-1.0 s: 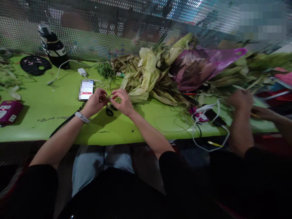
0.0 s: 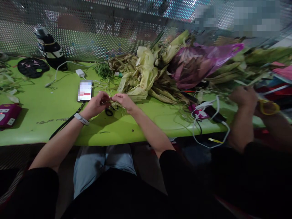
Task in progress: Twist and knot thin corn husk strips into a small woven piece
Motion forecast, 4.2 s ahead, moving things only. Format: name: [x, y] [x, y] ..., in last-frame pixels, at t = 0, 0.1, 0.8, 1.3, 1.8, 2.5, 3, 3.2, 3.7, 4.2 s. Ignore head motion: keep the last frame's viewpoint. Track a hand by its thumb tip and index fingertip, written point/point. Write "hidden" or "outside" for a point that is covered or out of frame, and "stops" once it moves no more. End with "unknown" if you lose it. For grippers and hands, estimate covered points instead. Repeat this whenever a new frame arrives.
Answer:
small knotted corn husk strip piece: [112, 101] [112, 101] [112, 101] [112, 103] [113, 103] [110, 98] [109, 97] [110, 99] [107, 96] [105, 97]
left hand: [110, 105]/[108, 100] [110, 105]/[109, 100] [111, 107]/[109, 101] [113, 107]/[112, 108] [114, 109]/[114, 108] [110, 103]/[108, 103] [110, 97]/[108, 103] [111, 100]/[108, 105] [108, 95]/[106, 99] [109, 98]/[106, 101]
right hand: [109, 97]/[113, 101] [109, 98]/[113, 101] [109, 100]/[113, 100] [109, 97]/[113, 97] [111, 91]/[113, 97] [116, 94]/[113, 92] [111, 95]/[110, 95] [112, 93]/[112, 93] [114, 89]/[114, 99] [113, 92]/[117, 99]

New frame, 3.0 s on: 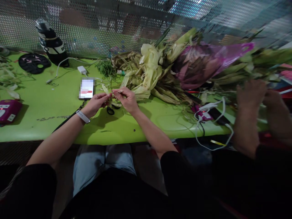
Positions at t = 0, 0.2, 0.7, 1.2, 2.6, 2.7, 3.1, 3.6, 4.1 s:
left hand: [112, 96]/[110, 101] [114, 98]/[110, 104] [110, 93]/[108, 97] [111, 96]/[108, 100] [106, 88]/[114, 94] [110, 90]/[113, 98] [111, 94]/[109, 100] [112, 95]/[113, 99] [114, 100]/[111, 106]
right hand: [113, 93]/[112, 93] [115, 92]/[114, 92] [117, 88]/[116, 98] [115, 90]/[119, 97] [118, 88]/[114, 90] [118, 89]/[114, 90] [113, 92]/[114, 98] [114, 91]/[113, 92] [115, 91]/[114, 96]

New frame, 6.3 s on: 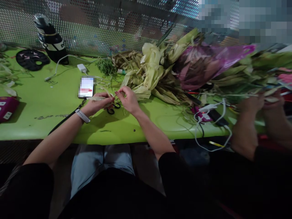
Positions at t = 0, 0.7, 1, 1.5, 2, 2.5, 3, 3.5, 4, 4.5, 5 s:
small knotted corn husk strip piece: [113, 97] [108, 91] [107, 91] [111, 92] [114, 98] [111, 96] [114, 98] [111, 93] [113, 96] [113, 97] [113, 94]
left hand: [114, 99]/[113, 102] [110, 94]/[108, 92] [110, 93]/[107, 92] [112, 96]/[113, 94] [114, 100]/[115, 100] [109, 93]/[112, 97] [114, 100]/[112, 101] [109, 95]/[107, 89] [111, 98]/[109, 92] [106, 91]/[104, 87] [114, 99]/[112, 104]
right hand: [114, 92]/[118, 95] [110, 97]/[109, 103] [110, 100]/[112, 106] [122, 89]/[121, 87] [115, 92]/[115, 93] [117, 89]/[114, 93] [115, 92]/[116, 99] [115, 94]/[114, 92] [113, 98]/[114, 99] [115, 95]/[115, 96] [114, 93]/[114, 93]

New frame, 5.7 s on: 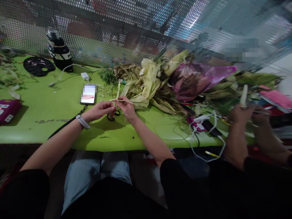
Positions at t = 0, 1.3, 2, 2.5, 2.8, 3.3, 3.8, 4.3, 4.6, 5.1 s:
small knotted corn husk strip piece: [115, 102] [115, 105] [111, 102] [106, 97] [109, 101] [111, 102] [112, 103] [108, 95] [107, 96] [108, 98]
left hand: [116, 108]/[114, 113] [116, 106]/[112, 110] [112, 102]/[111, 103] [107, 96]/[110, 96] [107, 96]/[109, 99] [111, 102]/[110, 100] [111, 103]/[109, 100] [107, 97]/[106, 92] [107, 97]/[105, 94] [106, 97]/[104, 94]
right hand: [115, 101]/[116, 101] [116, 100]/[118, 97] [110, 106]/[112, 110] [123, 96]/[121, 98] [115, 103]/[115, 105] [113, 106]/[112, 102] [116, 102]/[115, 102] [127, 96]/[127, 91] [110, 108]/[111, 105] [109, 109]/[109, 109]

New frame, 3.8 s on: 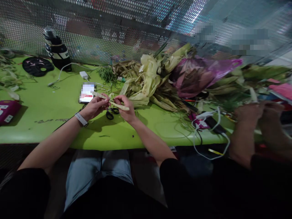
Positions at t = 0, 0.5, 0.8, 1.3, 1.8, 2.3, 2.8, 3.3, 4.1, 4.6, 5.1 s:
small knotted corn husk strip piece: [110, 102] [106, 93] [105, 95] [106, 96] [110, 98] [111, 99] [109, 97] [109, 99] [111, 101] [110, 102] [109, 103]
left hand: [109, 101]/[107, 99] [105, 95]/[104, 91] [105, 96]/[103, 92] [104, 96]/[102, 93] [108, 100]/[108, 98] [108, 101]/[110, 100] [108, 98]/[104, 99] [110, 104]/[108, 103] [111, 104]/[111, 98] [112, 107]/[111, 97] [111, 107]/[110, 98]
right hand: [114, 100]/[113, 101] [126, 94]/[126, 89] [109, 106]/[110, 104] [107, 108]/[108, 108] [115, 100]/[114, 99] [114, 100]/[115, 100] [111, 102]/[114, 94] [111, 103]/[111, 103] [112, 101]/[114, 102] [110, 103]/[111, 104] [110, 103]/[111, 104]

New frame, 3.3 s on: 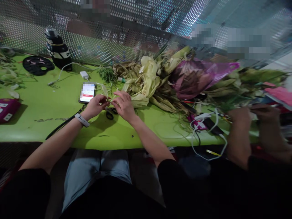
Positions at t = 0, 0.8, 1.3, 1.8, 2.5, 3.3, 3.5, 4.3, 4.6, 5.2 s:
left hand: [111, 104]/[108, 103] [111, 104]/[112, 98] [112, 107]/[111, 97] [111, 107]/[110, 98] [110, 102]/[107, 97] [108, 101]/[107, 93] stops
right hand: [111, 102]/[112, 103] [112, 100]/[114, 102] [111, 103]/[111, 104] [111, 103]/[111, 104] [112, 103]/[112, 101] [112, 106]/[110, 101] stops

